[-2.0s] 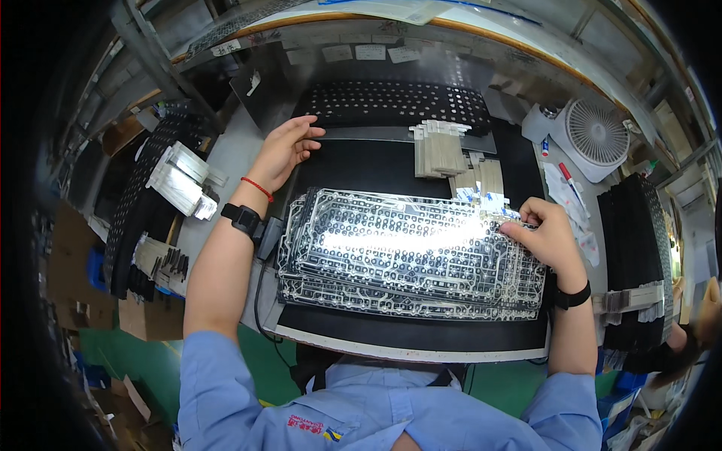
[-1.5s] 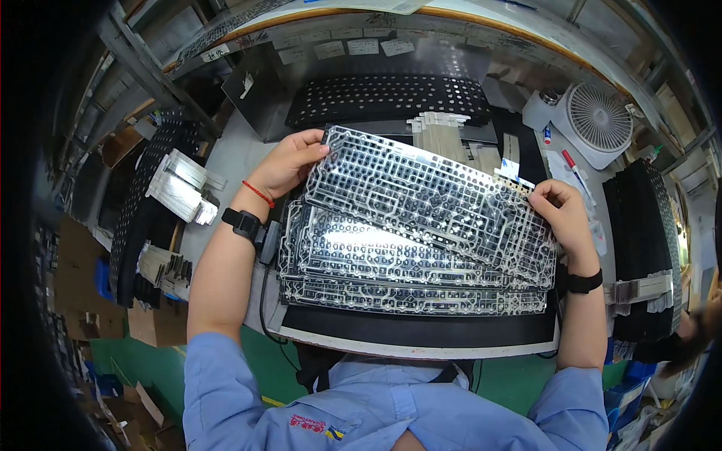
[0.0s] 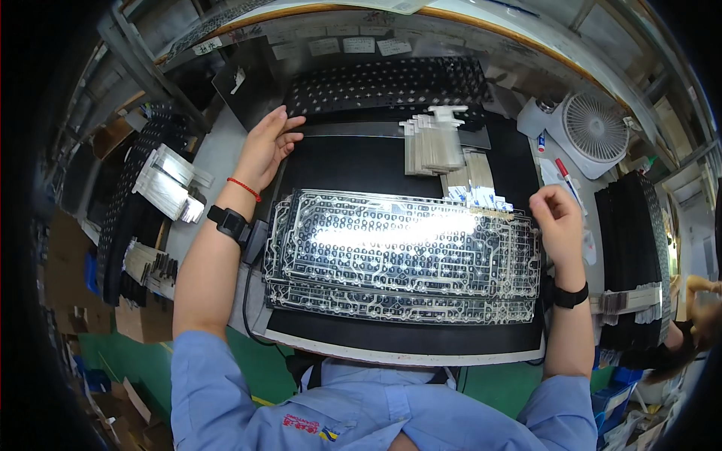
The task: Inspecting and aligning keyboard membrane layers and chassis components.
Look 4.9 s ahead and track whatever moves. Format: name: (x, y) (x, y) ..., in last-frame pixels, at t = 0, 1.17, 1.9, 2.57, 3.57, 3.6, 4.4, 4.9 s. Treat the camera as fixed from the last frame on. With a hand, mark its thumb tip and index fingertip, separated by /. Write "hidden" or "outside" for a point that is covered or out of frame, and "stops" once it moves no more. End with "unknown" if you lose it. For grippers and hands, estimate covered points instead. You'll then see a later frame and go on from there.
keyboard membrane sheet: (406, 240) (421, 154) (431, 166) (384, 96) (384, 96) (384, 96) (384, 96) hidden
keyboard membrane sheet: hidden (407, 242) (407, 242) (407, 238) (419, 187) (419, 181) (422, 168) (410, 131)
left hand: (281, 112)/(290, 109) (308, 127)/(317, 130) (303, 122)/(316, 122) (283, 116)/(294, 111) (314, 137)/(322, 138) (312, 132)/(321, 134) (302, 129)/(313, 120) (287, 117)/(296, 124)
right hand: (537, 197)/(538, 189) (549, 183)/(539, 185) (547, 190)/(551, 171) (510, 226)/(528, 219) (536, 195)/(536, 200) (539, 193)/(537, 198) (543, 192)/(547, 170) (541, 193)/(547, 168)

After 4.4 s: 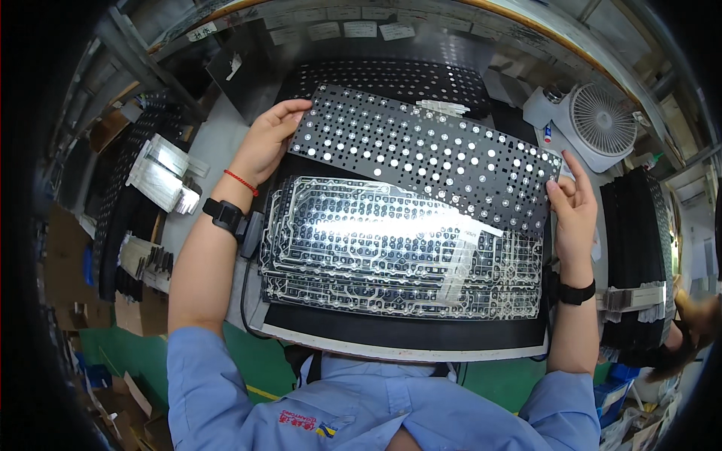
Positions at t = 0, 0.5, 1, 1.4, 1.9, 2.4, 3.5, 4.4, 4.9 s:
keyboard membrane sheet: (426, 156) (415, 117) (386, 83) (386, 83) (386, 83) (386, 83) hidden hidden hidden
keyboard membrane sheet: (408, 230) (408, 230) (408, 226) (423, 185) (428, 144) (435, 160) (386, 81) stops
keyboard membrane sheet: hidden hidden hidden (407, 232) (407, 232) (407, 232) (419, 225) (426, 186) (429, 174)
left hand: (301, 115)/(313, 106) (285, 103)/(296, 109) (285, 106)/(296, 100) (310, 115)/(331, 123) (305, 112)/(315, 114) (295, 106)/(311, 107) (296, 109)/(312, 107) (313, 128)/(325, 134) (320, 135)/(331, 136)
right hand: (551, 185)/(556, 163) (549, 186)/(555, 160) (517, 213)/(522, 201) (537, 189)/(537, 186) (555, 176)/(545, 176) (561, 177)/(556, 171) (525, 199)/(525, 193) (546, 184)/(543, 173) (553, 179)/(551, 169)

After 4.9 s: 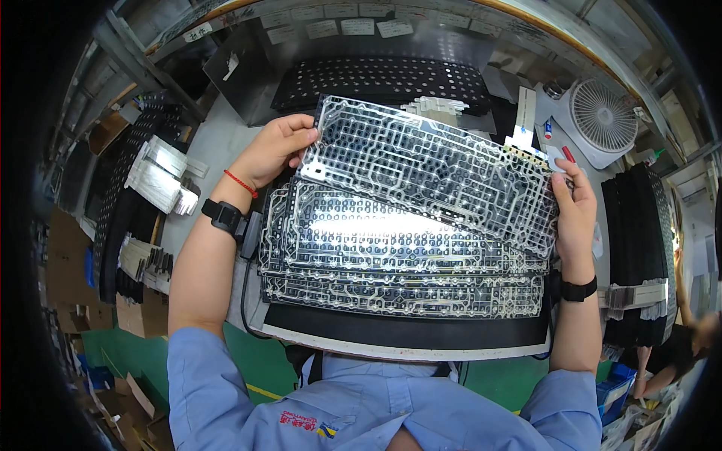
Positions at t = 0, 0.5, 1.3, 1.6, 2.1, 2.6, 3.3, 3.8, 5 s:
keyboard membrane sheet: (429, 171) (441, 122) (433, 149) (403, 90) (388, 77) (388, 77) (388, 77) (388, 77) hidden
keyboard membrane sheet: (411, 232) (411, 232) (411, 232) (411, 232) (425, 219) (429, 169) (429, 153) (433, 145) (395, 76)
keyboard membrane sheet: hidden hidden hidden hidden hidden (414, 227) (414, 227) (414, 227) (429, 164)
left hand: (318, 133)/(329, 134) (299, 113)/(308, 110) (305, 113)/(315, 114) (281, 104)/(293, 100) (299, 106)/(320, 116) (315, 126)/(327, 125) (300, 116)/(312, 107) (304, 114)/(310, 124) (312, 124)/(322, 122)
right hand: (555, 176)/(552, 166) (574, 174)/(564, 171) (579, 172)/(568, 173) (574, 175)/(561, 174) (529, 194)/(529, 187) (554, 175)/(551, 167) (562, 175)/(559, 163) (558, 181)/(563, 157) (562, 171)/(552, 165)

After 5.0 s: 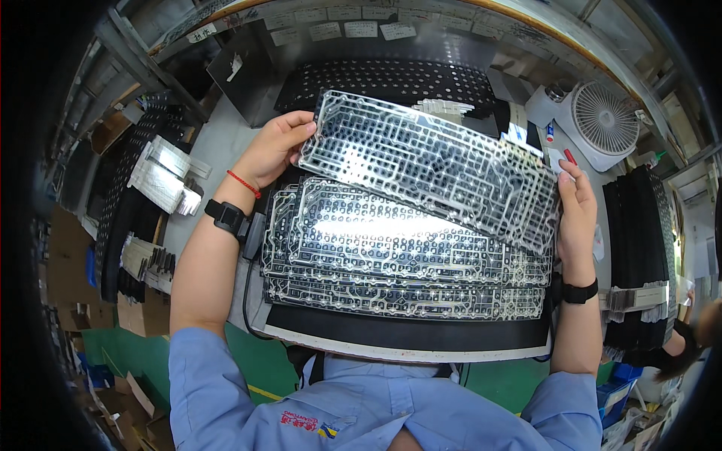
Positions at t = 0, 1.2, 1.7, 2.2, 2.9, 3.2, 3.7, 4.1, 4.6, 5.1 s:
keyboard membrane sheet: (431, 167) (435, 143) (390, 83) (390, 83) (390, 83) (390, 83) hidden hidden hidden hidden
keyboard membrane sheet: (415, 233) (415, 233) (422, 230) (433, 176) (437, 152) (437, 162) (401, 99) (394, 82) stops
keyboard membrane sheet: hidden hidden hidden (423, 231) (423, 231) (423, 231) (423, 231) (427, 229) (431, 160) (437, 137)
left hand: (315, 126)/(326, 125) (303, 111)/(308, 122) (290, 107)/(303, 102) (317, 129)/(327, 131) (308, 117)/(314, 111) (306, 117)/(318, 109) (283, 104)/(294, 107) (291, 108)/(304, 102) (310, 120)/(320, 122) (309, 119)/(317, 112)
right hand: (563, 174)/(553, 168) (561, 183)/(562, 162) (523, 203)/(526, 205) (555, 178)/(550, 176) (571, 175)/(563, 171) (560, 182)/(564, 161) (563, 179)/(563, 160) (523, 202)/(527, 205) (559, 176)/(551, 176) (573, 172)/(562, 171)

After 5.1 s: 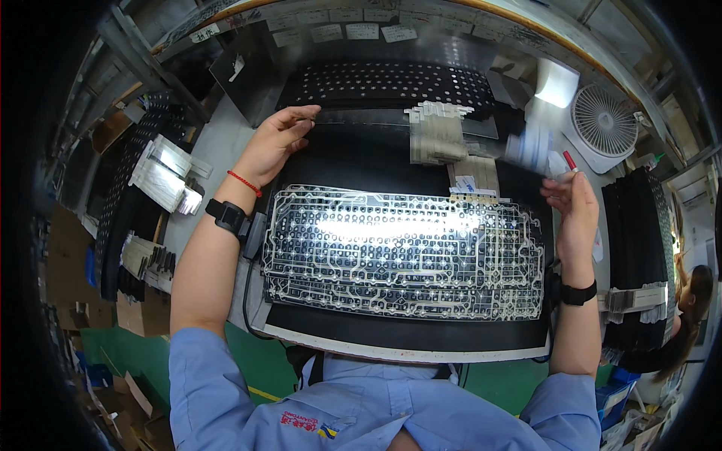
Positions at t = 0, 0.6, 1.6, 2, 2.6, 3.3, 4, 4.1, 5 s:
keyboard membrane sheet: (438, 138) (438, 152) (390, 82) (390, 82) (390, 82) hidden hidden hidden hidden
keyboard membrane sheet: (404, 239) (404, 239) (426, 216) (436, 168) (439, 137) (420, 121) (390, 86) stops
keyboard membrane sheet: hidden hidden hidden (408, 262) (408, 262) (408, 262) (404, 266) (404, 265) (421, 200)
left hand: (310, 119)/(317, 113) (310, 119)/(319, 121) (307, 115)/(326, 126) (318, 130)/(326, 134) (299, 114)/(313, 117) (291, 106)/(298, 111) (289, 108)/(297, 100) (289, 109)/(296, 100) (311, 117)/(325, 128)
right hand: (572, 174)/(561, 173) (560, 181)/(563, 160) (551, 183)/(546, 183) (570, 176)/(561, 175) (569, 177)/(558, 179) (556, 182)/(560, 160) (500, 249)/(537, 234) (500, 250)/(537, 234) (522, 209)/(555, 225)

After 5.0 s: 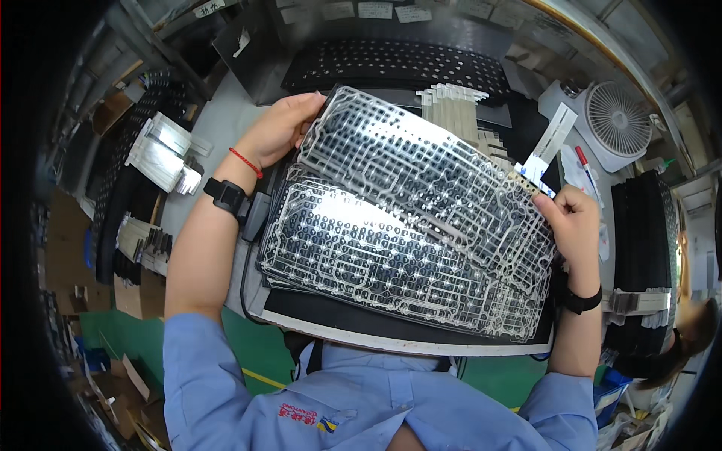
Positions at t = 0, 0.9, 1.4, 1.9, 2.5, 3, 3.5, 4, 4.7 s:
keyboard membrane sheet: (431, 185) (449, 113) (445, 145) (404, 65) stops
keyboard membrane sheet: (399, 259) (399, 259) (399, 259) (399, 259) (403, 259) (442, 181) (438, 136) (431, 149) (430, 145)
left hand: (319, 95)/(334, 107) (300, 84)/(311, 91) (314, 96)/(320, 102) (291, 80)/(301, 77) (299, 86)/(310, 82) (325, 100)/(344, 108) (316, 100)/(324, 95) (346, 97)/(355, 78) (359, 67)/(365, 77)
right hand: (533, 202)/(565, 220) (575, 174)/(563, 176) (568, 179)/(573, 155) (518, 245)/(543, 226) (519, 275)/(539, 243) (547, 210)/(552, 200) (564, 174)/(556, 166) (554, 180)/(548, 175) (551, 176)/(545, 173)

